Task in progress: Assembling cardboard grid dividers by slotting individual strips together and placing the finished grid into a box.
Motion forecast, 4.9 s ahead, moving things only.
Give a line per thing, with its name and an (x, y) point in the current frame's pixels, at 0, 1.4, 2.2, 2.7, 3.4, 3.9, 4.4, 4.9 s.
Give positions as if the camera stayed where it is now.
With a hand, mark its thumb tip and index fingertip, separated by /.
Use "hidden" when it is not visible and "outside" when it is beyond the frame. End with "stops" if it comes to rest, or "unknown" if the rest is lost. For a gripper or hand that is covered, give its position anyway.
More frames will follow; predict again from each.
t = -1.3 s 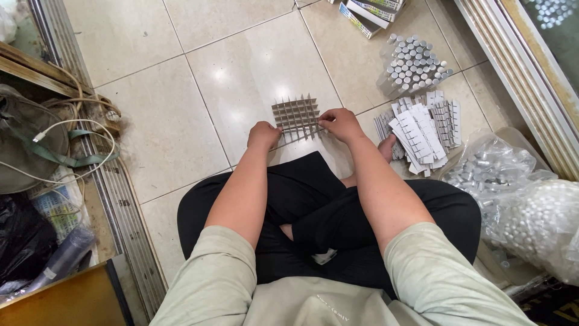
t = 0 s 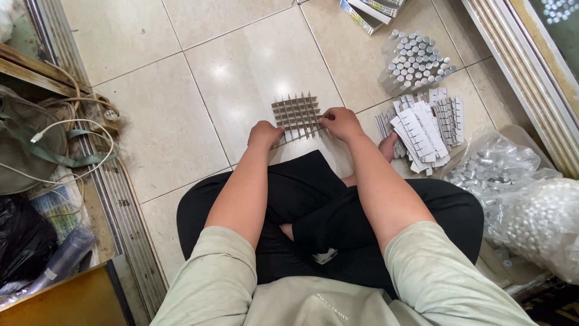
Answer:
slotted cardboard strip: (415, 132) (415, 132) (415, 132) (415, 127) (309, 124) (307, 111) (299, 115) (300, 121)
left hand: (282, 130)/(276, 136) (280, 132)/(273, 134) (300, 138)/(294, 134) (296, 137)/(290, 134) (304, 115)/(302, 114) (290, 107)/(287, 105) (280, 119)/(277, 114) (278, 123)/(275, 133)
right hand: (322, 121)/(323, 118) (378, 111)/(379, 107) (413, 130)/(424, 127) (417, 126)/(419, 117) (322, 130)/(316, 125) (335, 113)/(334, 107) (323, 111)/(322, 110) (324, 118)/(324, 117)

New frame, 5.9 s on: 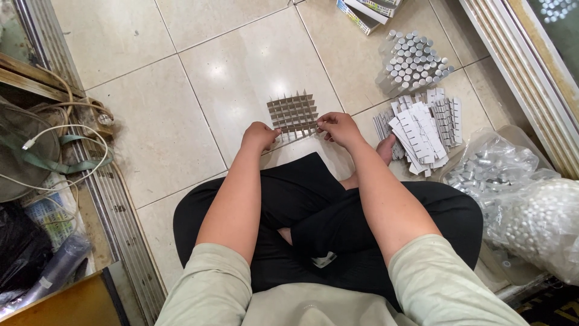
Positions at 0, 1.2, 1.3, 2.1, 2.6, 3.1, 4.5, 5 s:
right hand: (320, 125)/(318, 122) (320, 126)/(319, 124) (319, 127)/(319, 125) (319, 128)/(319, 125) (321, 128)/(321, 126) (323, 127)/(322, 125) (310, 136)/(307, 112) (307, 144)/(306, 118)

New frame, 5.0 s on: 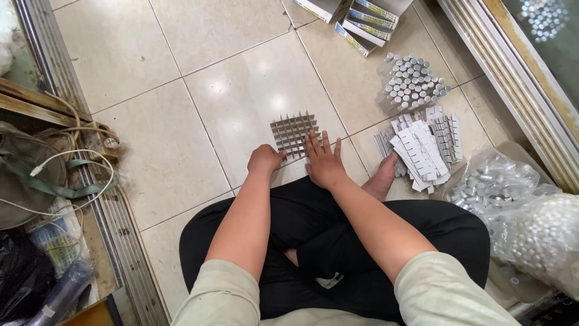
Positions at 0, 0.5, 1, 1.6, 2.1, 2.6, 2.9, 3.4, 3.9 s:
left hand: (284, 153)/(276, 159) (282, 151)/(276, 158) (295, 159)/(291, 136) (295, 159)/(290, 135) (291, 143)/(284, 124) (286, 149)/(277, 134) (267, 167)/(266, 166) (276, 159)/(276, 162) (278, 157)/(278, 159)
right hand: (308, 164)/(307, 138) (310, 160)/(307, 135) (306, 163)/(305, 138) (306, 160)/(304, 136) (298, 136)/(297, 116) (310, 127)/(311, 118) (320, 115)/(320, 114) (313, 113)/(312, 113) (313, 113)/(311, 114)

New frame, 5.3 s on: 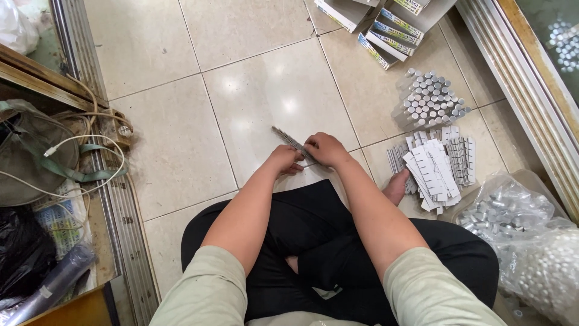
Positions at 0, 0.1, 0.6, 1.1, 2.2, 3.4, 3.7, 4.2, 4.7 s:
cardboard grid divider: (298, 147) (298, 147) (310, 127) (324, 120) (322, 133) (276, 133) (277, 138) (279, 134) (277, 129)
left hand: (300, 151)/(298, 152) (298, 151)/(296, 152) (290, 144)/(292, 138) (289, 138)/(289, 136) (294, 142)/(293, 146) (253, 104)/(281, 126) (249, 104)/(283, 122) (250, 102)/(285, 115) (242, 100)/(282, 109)
right hand: (305, 145)/(305, 144) (302, 151)/(303, 148) (310, 137)/(314, 127) (322, 131)/(327, 123) (320, 141)/(325, 139) (277, 148)/(285, 149) (280, 141)/(288, 149) (282, 134)/(280, 142) (284, 135)/(285, 143)

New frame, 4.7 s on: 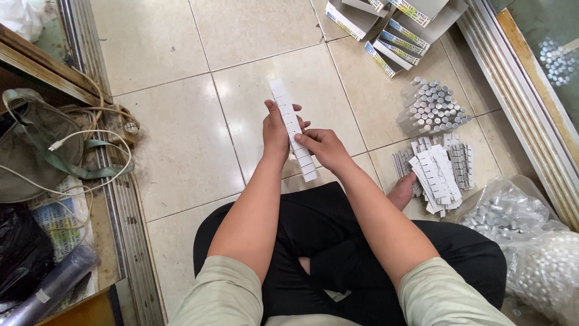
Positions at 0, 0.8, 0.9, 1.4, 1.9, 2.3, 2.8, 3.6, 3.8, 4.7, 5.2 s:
cardboard grid divider: (293, 130) (326, 141) (328, 138) (327, 141) (309, 146) (298, 149) (297, 148) (298, 148) (298, 148) (303, 145) (304, 145)
left hand: (264, 100)/(301, 111) (266, 104)/(289, 114) (268, 105)/(289, 116) (294, 114)/(299, 128) (306, 136)/(298, 141) (309, 148)/(292, 151) (305, 147)/(288, 150) (305, 143)/(289, 149) (305, 144)/(289, 149) (298, 138)/(285, 144) (292, 136)/(282, 143)
right hand: (299, 137)/(298, 145) (327, 148)/(332, 152) (328, 145)/(333, 152) (328, 150)/(333, 154) (315, 158)/(318, 160) (305, 162)/(310, 163) (302, 159)/(312, 162) (315, 173)/(323, 161) (318, 171)/(320, 165) (328, 157)/(331, 151) (327, 161)/(330, 148)

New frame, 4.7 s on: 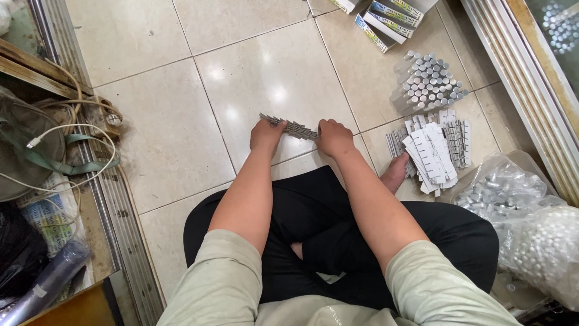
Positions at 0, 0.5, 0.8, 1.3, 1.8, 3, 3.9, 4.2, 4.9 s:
cardboard grid divider: (292, 129) (293, 129) (294, 130) (299, 134) (299, 134) (297, 124) (276, 124) (269, 132) (296, 137)
shallow cardboard box: hidden hidden hidden hidden outside outside (346, 114) (325, 115) (325, 118)
left hand: (287, 122)/(275, 129) (281, 120)/(271, 128) (275, 120)/(262, 125) (262, 138)/(272, 147) (296, 150)/(295, 154) (294, 132)/(290, 120) (277, 128)/(267, 119) (274, 120)/(273, 122) (297, 138)/(301, 127)
right hand: (319, 141)/(322, 134) (318, 144)/(321, 131) (327, 142)/(331, 130) (367, 144)/(367, 158) (412, 125)/(411, 124) (431, 2)/(433, 2) (361, 139)/(358, 135) (347, 147)/(344, 132) (318, 159)/(316, 163)

